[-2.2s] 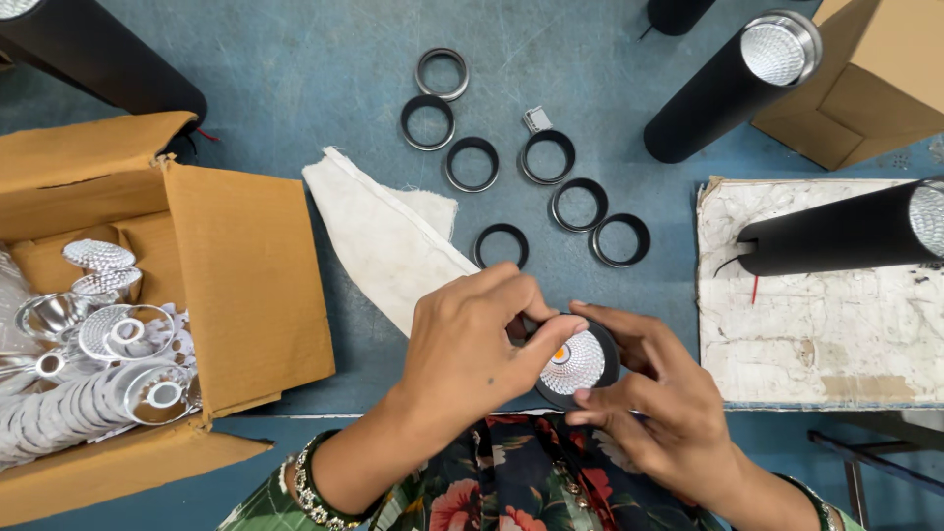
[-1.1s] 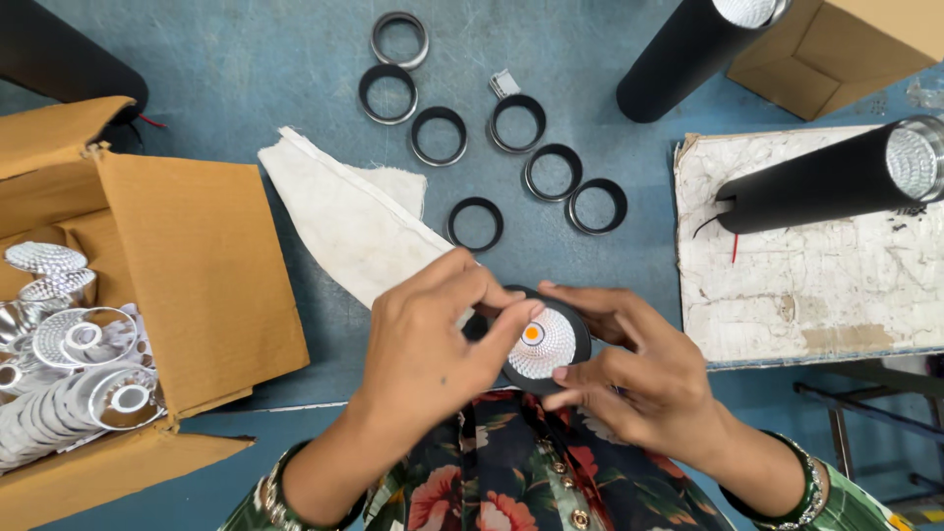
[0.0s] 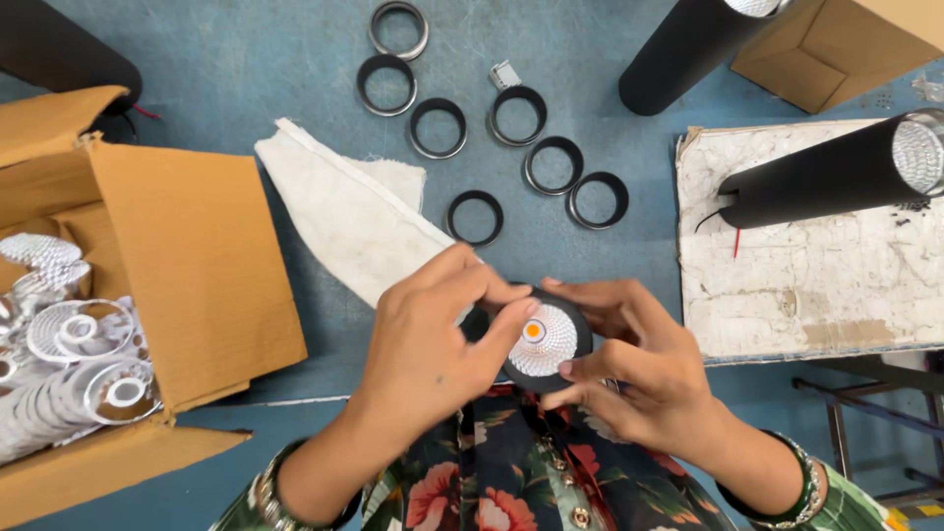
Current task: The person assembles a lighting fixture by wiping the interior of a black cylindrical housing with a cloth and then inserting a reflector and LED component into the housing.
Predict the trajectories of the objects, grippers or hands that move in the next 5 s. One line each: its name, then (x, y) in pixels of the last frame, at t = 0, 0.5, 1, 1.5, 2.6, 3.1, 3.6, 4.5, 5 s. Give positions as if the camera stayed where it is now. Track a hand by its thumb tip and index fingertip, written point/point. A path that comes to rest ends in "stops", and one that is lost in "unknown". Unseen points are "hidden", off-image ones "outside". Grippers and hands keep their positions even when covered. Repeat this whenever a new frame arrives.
black cylindrical light housing: (537, 338) (550, 339) (547, 340) (542, 341) (545, 353) (544, 354) (540, 365) (533, 371) (538, 376)
left hand: (535, 302)/(515, 295) (549, 302)/(519, 297) (549, 302)/(522, 301) (534, 322)/(519, 300) (546, 317)/(529, 307) (556, 315)/(524, 310) (546, 326)/(521, 318) (534, 334)/(536, 316) (523, 360)/(514, 332)
right hand: (552, 391)/(574, 369) (556, 397)/(578, 381) (561, 403)/(574, 364) (560, 405)/(577, 356) (554, 409)/(573, 362) (556, 415)/(572, 376) (562, 412)/(577, 370) (559, 408)/(578, 394) (557, 423)/(579, 388)

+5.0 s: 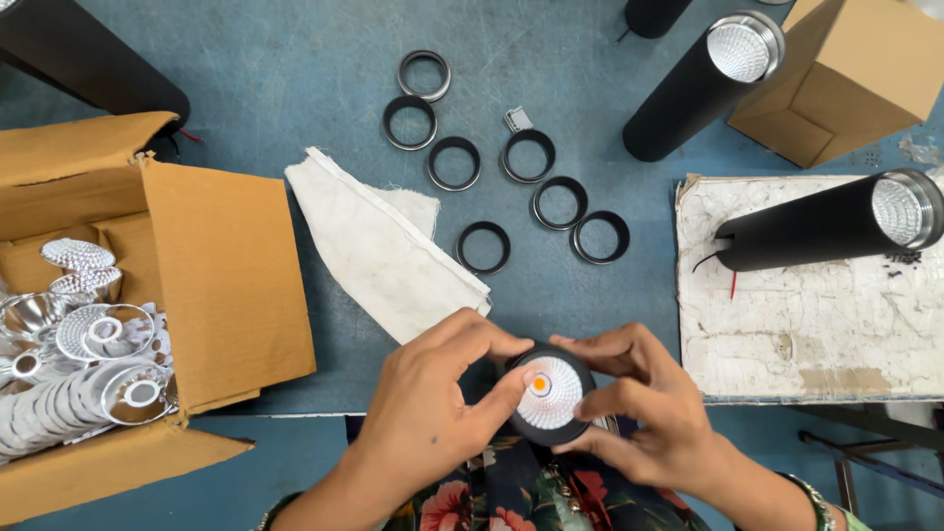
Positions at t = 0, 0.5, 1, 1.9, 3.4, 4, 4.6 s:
black cylindrical light housing: (547, 392) (547, 385) (553, 398) outside (236, 45) stops
black cylindrical light housing: (702, 87) (702, 87) (702, 87) (702, 87) (609, 327) (566, 361) (566, 362)
left hand: (532, 377)/(523, 350) (547, 351)/(537, 338) (541, 364)/(528, 357) outside (522, 330)/(523, 268) (522, 402)/(571, 316) (536, 410)/(567, 312)
right hand: (561, 442)/(584, 408) (559, 440)/(583, 404) (556, 461)/(586, 430) (623, 337)/(635, 312) (555, 370)/(639, 259) (533, 411)/(554, 400) (539, 430)/(568, 402)

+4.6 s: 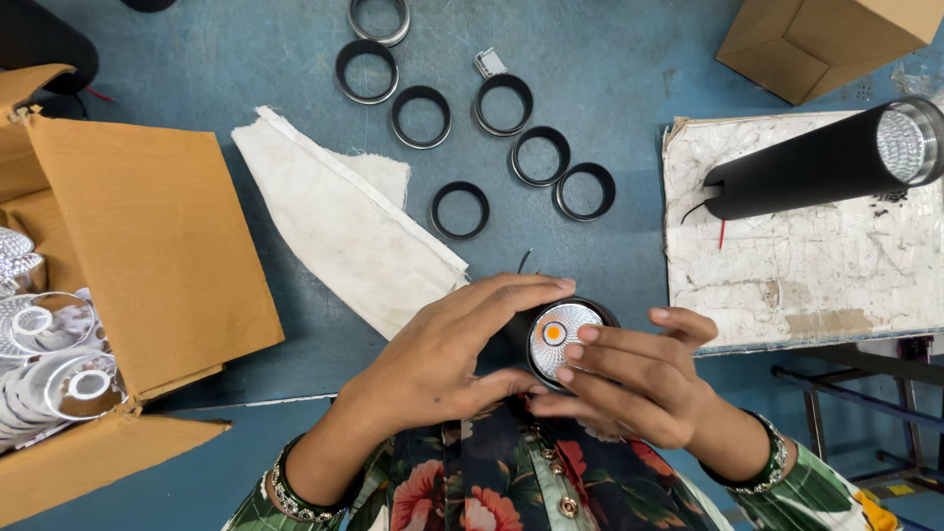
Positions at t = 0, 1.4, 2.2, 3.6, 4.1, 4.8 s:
black cylindrical light housing: (563, 339) (558, 339) (588, 351) (576, 340) (574, 342) (562, 343)
black threaded ring: (459, 211) (499, 274) hidden (589, 339) (584, 344) (565, 341)
left hand: (534, 389)/(564, 285) (494, 338)/(500, 210) (580, 407)/(633, 353) (543, 397)/(587, 327) (574, 419)/(594, 317) (563, 435)/(579, 326)
right hand: (538, 405)/(567, 377) (592, 400)/(646, 295) (554, 367)/(586, 296) (562, 363)/(588, 292) (550, 367)/(581, 299) (540, 399)/(556, 363)

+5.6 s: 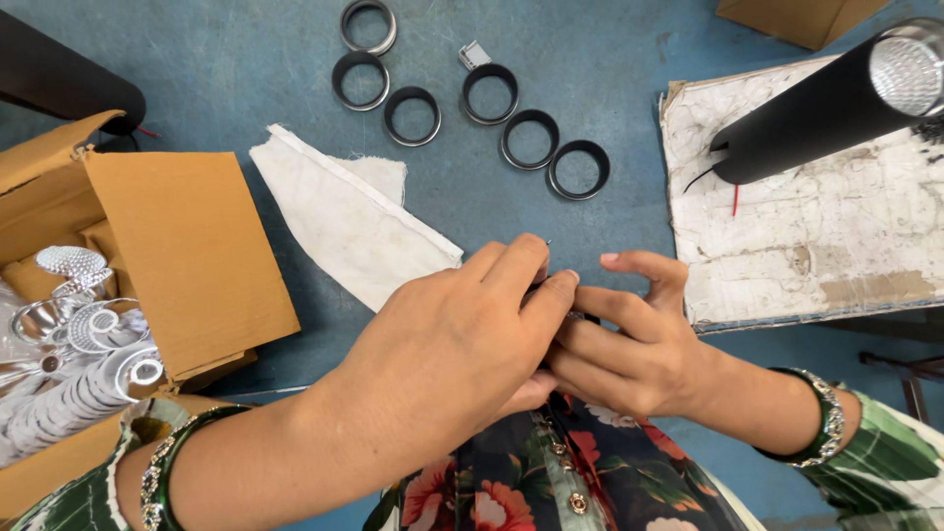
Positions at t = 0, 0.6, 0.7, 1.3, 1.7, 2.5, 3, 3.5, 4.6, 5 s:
black threaded ring: (543, 317) (557, 317) hidden hidden hidden (549, 315) (540, 331) (545, 321) (449, 201) (448, 204)
left hand: (543, 400)/(558, 284) (527, 362)/(561, 296) (510, 370)/(547, 325) (532, 365)/(547, 299) (539, 374)/(575, 317) (504, 364)/(529, 329) (531, 391)/(555, 286) (530, 389)/(540, 305) (444, 224)/(470, 187) (482, 131)/(529, 78)
right hand: (545, 361)/(550, 347) (533, 356)/(557, 272) (534, 353)/(561, 274) (530, 352)/(555, 279) (535, 339)/(554, 275) (508, 346)/(546, 280) (502, 347)/(554, 283) (506, 342)/(556, 286) (506, 346)/(558, 273) (509, 349)/(555, 274)

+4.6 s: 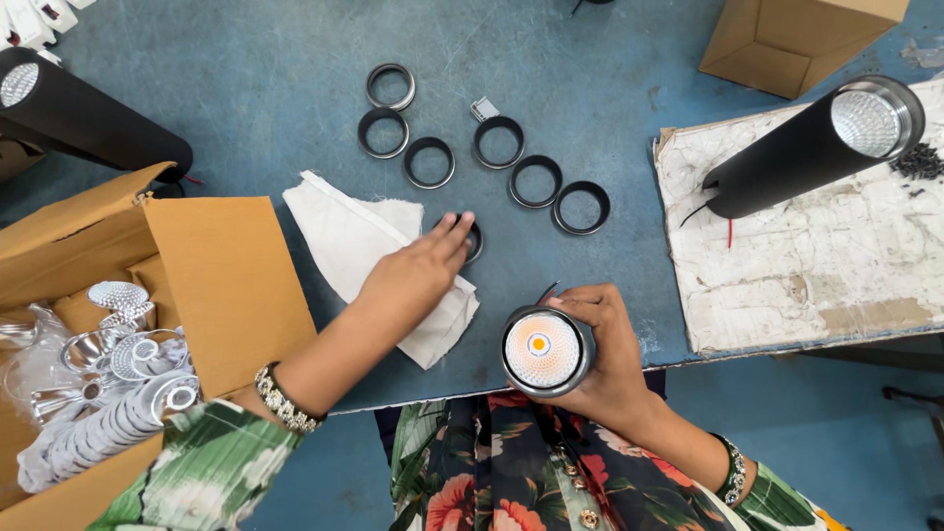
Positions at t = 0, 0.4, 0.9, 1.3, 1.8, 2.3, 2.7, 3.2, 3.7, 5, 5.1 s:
black threaded ring: (499, 142) (497, 138) (522, 207) (553, 311) (581, 310) (573, 304) (562, 304) (523, 320) (489, 334) (483, 319) (480, 319)
left hand: (454, 260)/(477, 226) (488, 177)/(529, 131) (511, 194)/(559, 175) (543, 405)/(566, 297) (547, 413)/(562, 303) (535, 387)/(575, 312) (537, 412)/(579, 316) (530, 383)/(552, 328) (524, 365)/(573, 311) (518, 312)/(504, 299) (518, 309)/(501, 299)
right hand: (513, 373)/(559, 303) (515, 376)/(556, 304) (525, 384)/(547, 305) (535, 373)/(556, 296) (535, 370)/(558, 296) (536, 371)/(554, 299) (535, 379)/(553, 305) (545, 369)/(557, 304) (539, 392)/(587, 306) (551, 394)/(576, 342) (551, 397)/(568, 352)

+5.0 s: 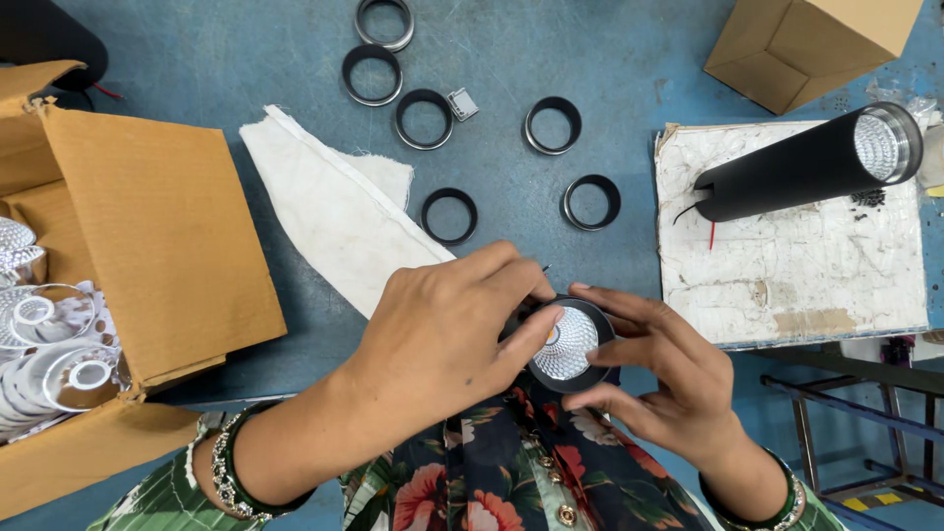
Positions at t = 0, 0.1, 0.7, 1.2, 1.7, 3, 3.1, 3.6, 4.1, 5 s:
black cylindrical light housing: (565, 342) (564, 343) (567, 341) (561, 342) (566, 347) (547, 324) (544, 323) (537, 325) (554, 337) (573, 343)
black threaded ring: (568, 345) (567, 346) (568, 343) (563, 343) (564, 347) (531, 324) (532, 324) (514, 324) (545, 344) (573, 353)
left hand: (556, 320)/(535, 301) (554, 316)/(530, 301) (563, 311)/(530, 302) (557, 310)/(529, 299) (600, 421)/(586, 290) (563, 369)/(521, 273) (558, 386)/(518, 264) (556, 406)/(565, 286) (546, 413)/(563, 298) (546, 424)/(611, 335)
right hand: (565, 402)/(594, 349) (567, 406)/(588, 360) (567, 401)/(582, 375) (558, 404)/(574, 369) (531, 385)/(561, 284) (508, 358)/(550, 275) (511, 362)/(559, 275) (517, 371)/(563, 282) (518, 370)/(572, 282) (531, 375)/(573, 284)

